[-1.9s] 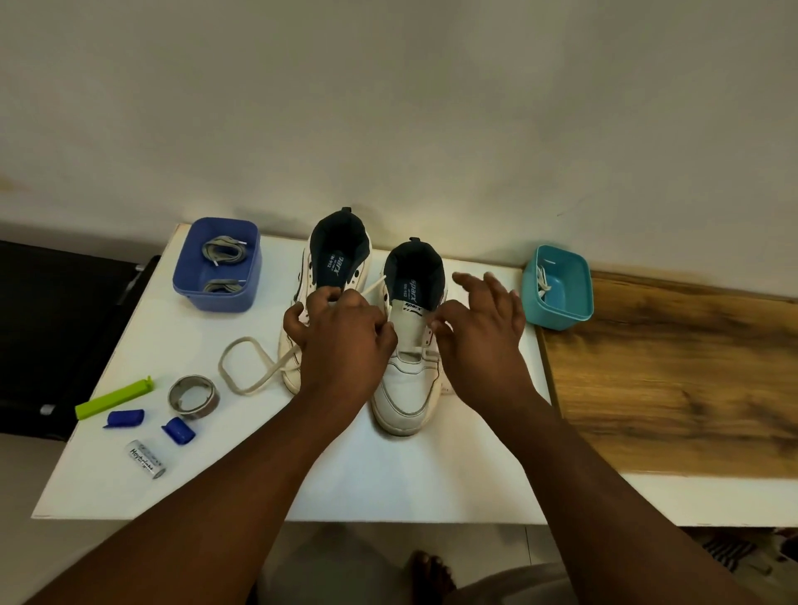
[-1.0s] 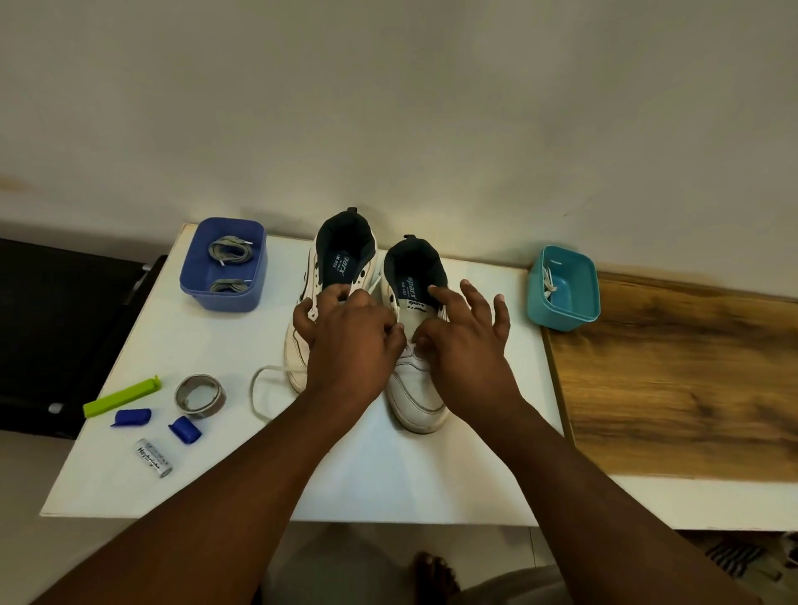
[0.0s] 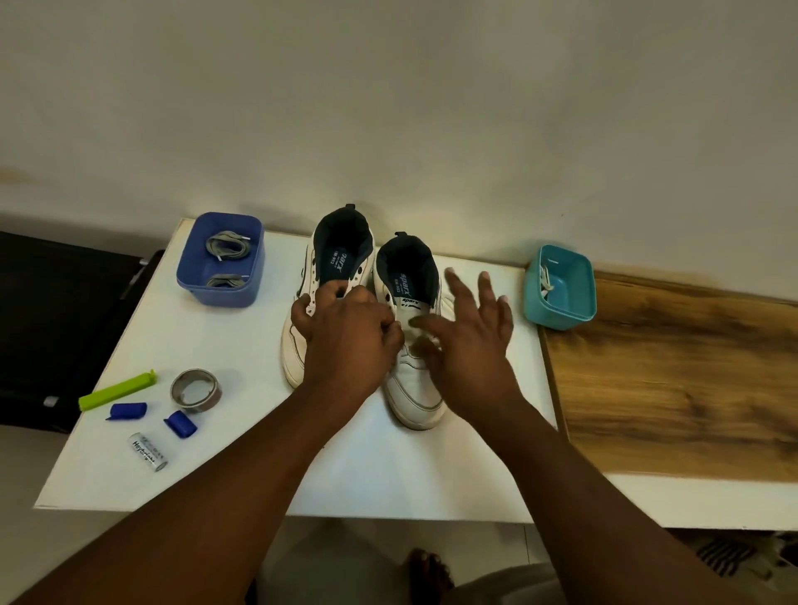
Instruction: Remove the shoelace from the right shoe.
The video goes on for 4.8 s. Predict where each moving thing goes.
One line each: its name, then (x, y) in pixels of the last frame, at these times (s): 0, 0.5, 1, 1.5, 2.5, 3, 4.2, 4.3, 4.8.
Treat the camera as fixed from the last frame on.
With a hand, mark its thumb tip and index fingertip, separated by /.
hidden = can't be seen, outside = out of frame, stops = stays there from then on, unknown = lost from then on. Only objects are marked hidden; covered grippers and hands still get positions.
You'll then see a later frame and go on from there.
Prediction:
white shoelace: (415, 346) (422, 342) (456, 326) (414, 347) (418, 301) (385, 337) (415, 324) (411, 323) (410, 342)
left hand: (392, 320)/(386, 325) (389, 319)/(386, 325) (389, 319)/(384, 327) (385, 316)/(381, 321) (452, 355)/(449, 310) (315, 245)/(332, 235) (407, 335)/(403, 311) (406, 334)/(401, 316) (393, 339)/(398, 274)
right hand: (423, 339)/(417, 334) (429, 335)/(425, 313) (497, 319)/(494, 313) (416, 340)/(407, 324) (440, 290)/(426, 281) (414, 359)/(412, 334) (422, 338)/(423, 330) (423, 337)/(417, 331) (421, 350)/(427, 347)

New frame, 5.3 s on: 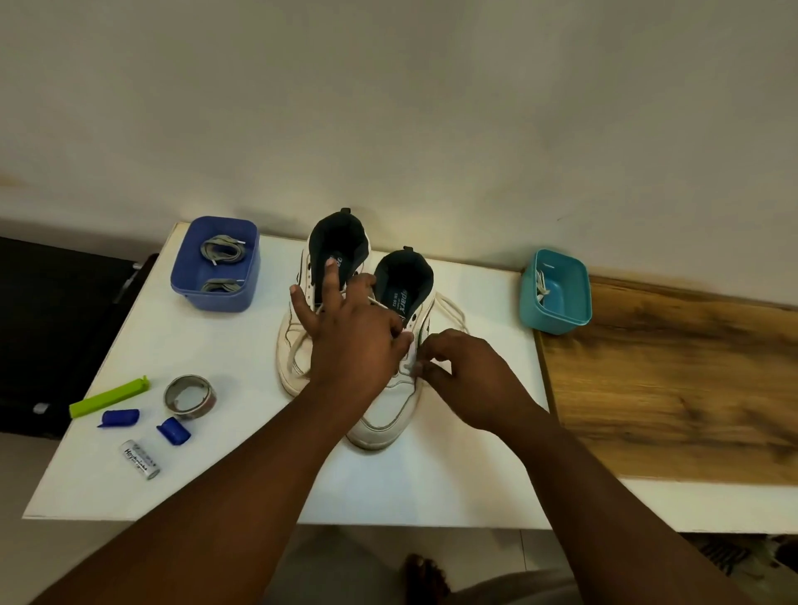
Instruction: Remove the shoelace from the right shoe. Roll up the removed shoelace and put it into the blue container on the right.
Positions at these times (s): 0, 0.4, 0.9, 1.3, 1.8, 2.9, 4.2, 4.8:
white shoelace: (424, 355) (446, 359) (469, 351) (419, 360) (414, 361) (445, 351) (568, 319) hidden
left hand: (411, 331)/(395, 328) (411, 323)/(395, 324) (404, 323)/(391, 324) (403, 323)/(391, 323) (402, 323)/(390, 321) (401, 323)/(390, 324) (450, 70)/(517, 126) unknown
right hand: (418, 362)/(416, 363) (454, 350)/(465, 334) (490, 353)/(501, 347) (437, 356)/(437, 355) (413, 362)/(410, 360) (436, 359)/(438, 339) (552, 207)/(543, 216) unknown

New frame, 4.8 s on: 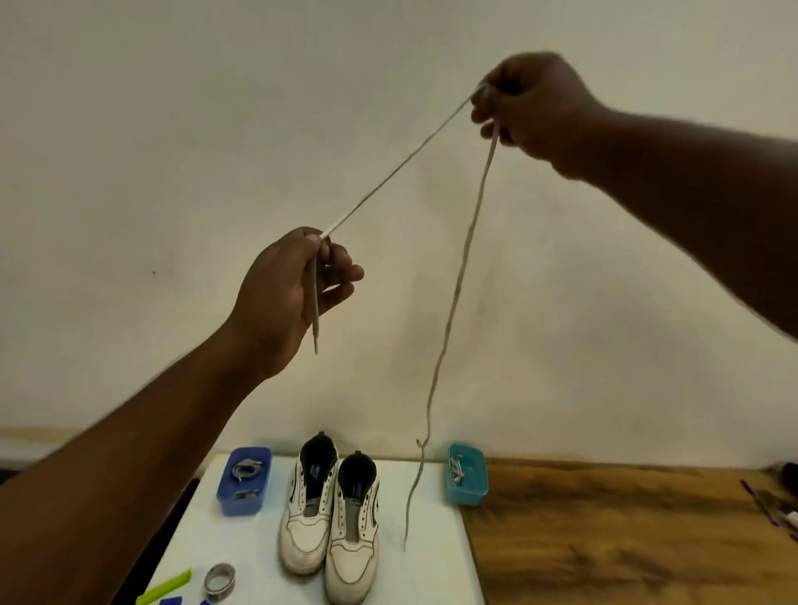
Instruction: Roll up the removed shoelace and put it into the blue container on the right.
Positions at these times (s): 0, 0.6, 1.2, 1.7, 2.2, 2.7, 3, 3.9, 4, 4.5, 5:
white shoelace: (480, 187) hidden hidden (446, 352) (468, 326) (466, 376) (488, 332) (402, 255) (405, 256) (376, 239) (409, 281)

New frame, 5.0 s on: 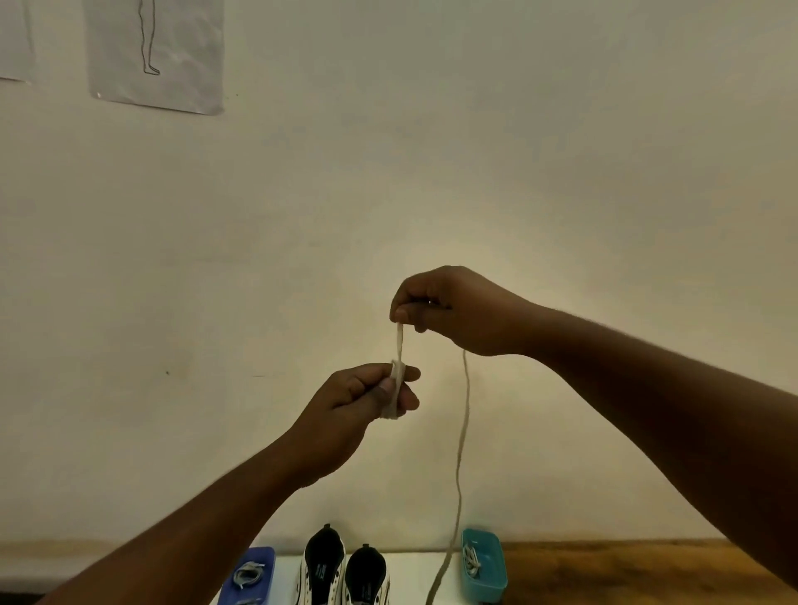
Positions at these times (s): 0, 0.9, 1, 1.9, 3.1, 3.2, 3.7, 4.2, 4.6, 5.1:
white shoelace: (395, 380) (409, 396) (411, 395) (401, 384) (359, 376) (363, 385) (391, 424) (390, 424) (368, 389) (369, 385)
left hand: (388, 376)/(413, 389) (396, 392)/(425, 389) (394, 389)/(428, 383) (383, 378)/(415, 368) (347, 374)/(373, 355) (351, 383)/(378, 364) (382, 412)/(410, 402) (381, 413)/(408, 398) (353, 379)/(379, 367) (366, 388)/(389, 371)
right hand: (403, 309)/(398, 319) (409, 309)/(404, 319) (409, 319)/(402, 327) (401, 338)/(398, 352) (378, 437)/(378, 457) (373, 430)/(382, 453) (384, 380)/(378, 387) (408, 391)/(375, 392) (383, 444)/(369, 461) (381, 392)/(387, 398)

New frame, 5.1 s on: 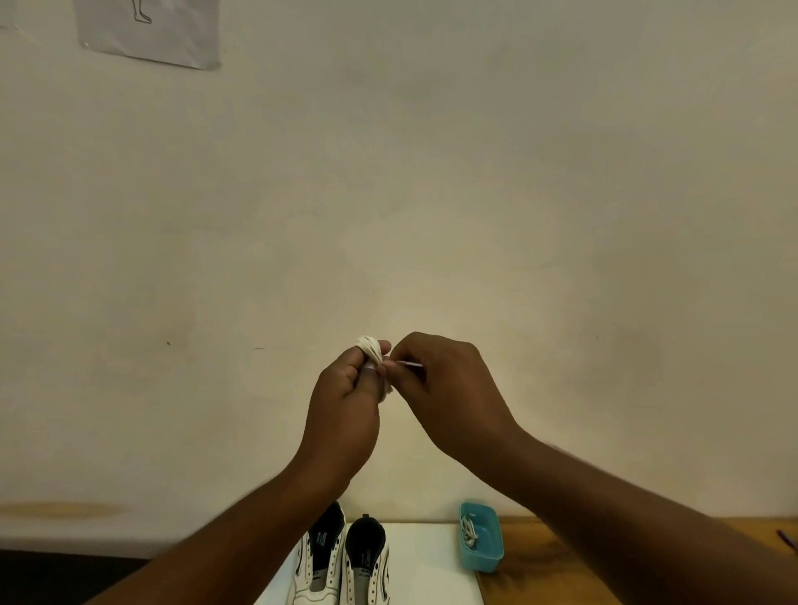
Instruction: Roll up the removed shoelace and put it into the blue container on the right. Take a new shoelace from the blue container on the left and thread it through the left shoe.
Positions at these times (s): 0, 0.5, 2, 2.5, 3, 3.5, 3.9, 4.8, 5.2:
white shoelace: (374, 357) (378, 369) (431, 293) (463, 405) (489, 506) (481, 520) (478, 531) stops
left hand: (370, 359)/(395, 343) (374, 378)/(410, 369) (449, 354)/(413, 260) (458, 459)/(421, 380) (455, 559)/(427, 493) (443, 580)/(418, 523) (429, 589)/(407, 535) (409, 578)/(388, 524) (377, 502)/(350, 440)
right hand: (386, 363)/(393, 370) (392, 376)/(383, 371) (447, 279)/(443, 276) (479, 389)/(475, 390) (502, 495)/(505, 507) (492, 524)/(499, 518) (487, 527)/(500, 517) (474, 500)/(490, 490) (385, 464)/(411, 422)

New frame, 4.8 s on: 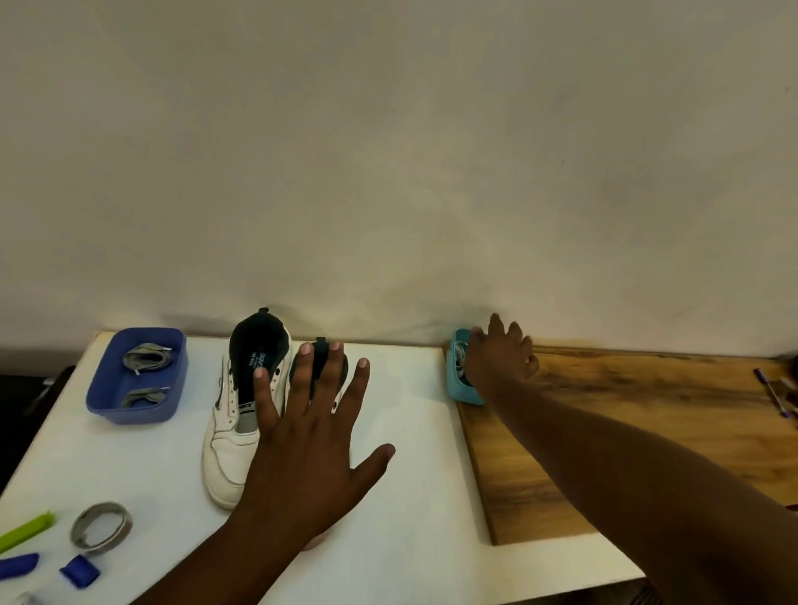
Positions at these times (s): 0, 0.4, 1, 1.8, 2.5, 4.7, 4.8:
grey shoelace: (145, 397) (145, 397) (145, 397) (145, 397) (124, 388) (517, 391) (453, 421)
left hand: (385, 441)/(355, 364) (340, 363)/(270, 218) unknown
right hand: (475, 331)/(496, 319) (360, 282)/(426, 198) unknown

